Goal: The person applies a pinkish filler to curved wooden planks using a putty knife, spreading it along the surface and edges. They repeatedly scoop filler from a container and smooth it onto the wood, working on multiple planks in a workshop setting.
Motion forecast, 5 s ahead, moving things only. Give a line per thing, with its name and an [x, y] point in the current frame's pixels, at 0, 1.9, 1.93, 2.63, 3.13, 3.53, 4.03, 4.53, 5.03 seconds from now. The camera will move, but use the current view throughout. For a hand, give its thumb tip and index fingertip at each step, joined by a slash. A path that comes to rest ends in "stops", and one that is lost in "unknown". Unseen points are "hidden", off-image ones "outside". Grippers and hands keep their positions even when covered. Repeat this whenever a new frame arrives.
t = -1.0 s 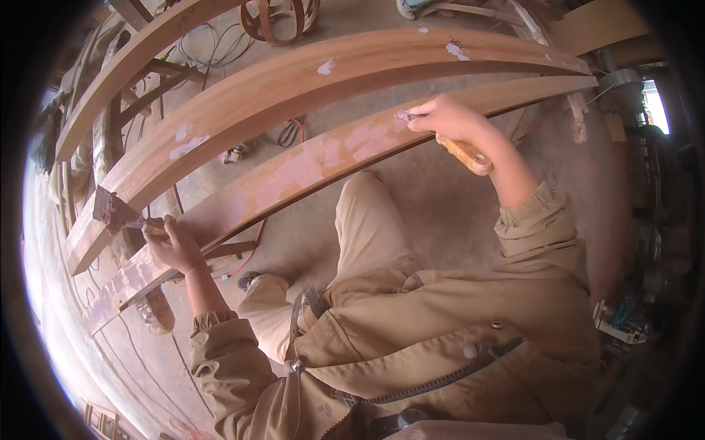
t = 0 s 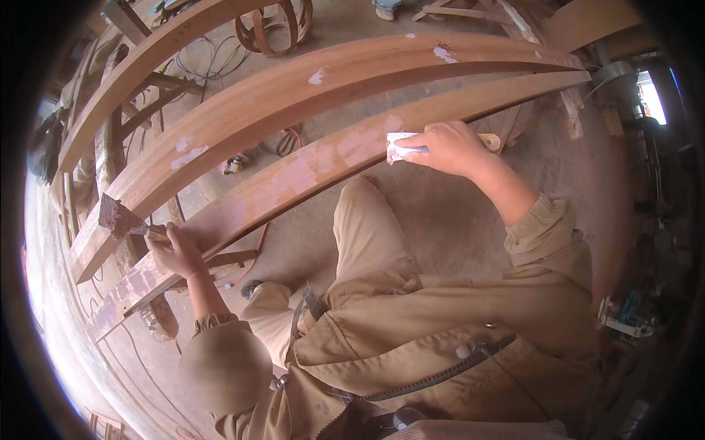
narrow putty knife with yellow wooden handle: [443, 144] [447, 155] [447, 159] [465, 143] [445, 158] [457, 141] [468, 154] stops
wide scraper loaded with pink filler: [134, 225] [132, 233] stops
right hand: [419, 156]/[409, 142] [419, 134]/[422, 121] [418, 138]/[421, 124] [436, 120]/[439, 104] [424, 135]/[428, 112] [429, 121]/[430, 111] [436, 138]/[431, 125] stops

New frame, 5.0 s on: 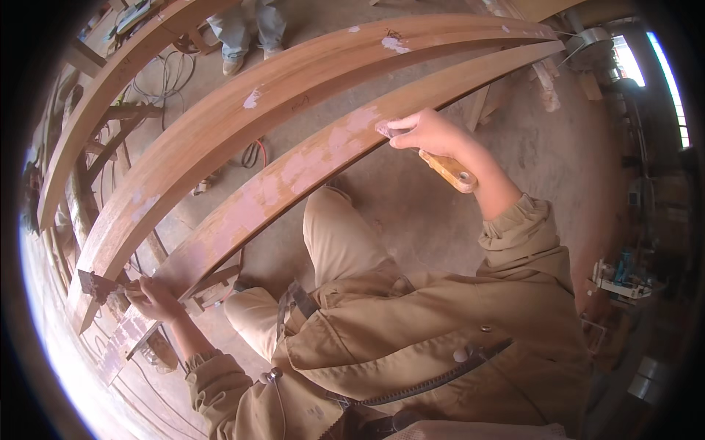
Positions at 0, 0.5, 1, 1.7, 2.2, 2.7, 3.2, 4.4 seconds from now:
narrow putty knife with yellow wooden handle: [427, 156] [426, 152] [442, 132] [432, 142] [443, 141] [431, 147] [428, 152] [409, 209]
wide scraper loaded with pink filler: [113, 289] [115, 286] [115, 284] [114, 286] [115, 285] [116, 280] [117, 281] [368, 159]
left hand: [140, 277]/[136, 280] [141, 275]/[135, 278] [139, 275]/[132, 279] [137, 272]/[125, 282] [137, 273]/[125, 281] [139, 272]/[128, 275] [140, 272]/[128, 275] [373, 194]/[378, 192]
right hand: [396, 145]/[390, 128] [393, 139]/[390, 122] [409, 114]/[408, 101] [406, 124]/[407, 118] [413, 129]/[405, 118] [408, 129]/[404, 115] [401, 143]/[394, 129] [390, 237]/[396, 208]

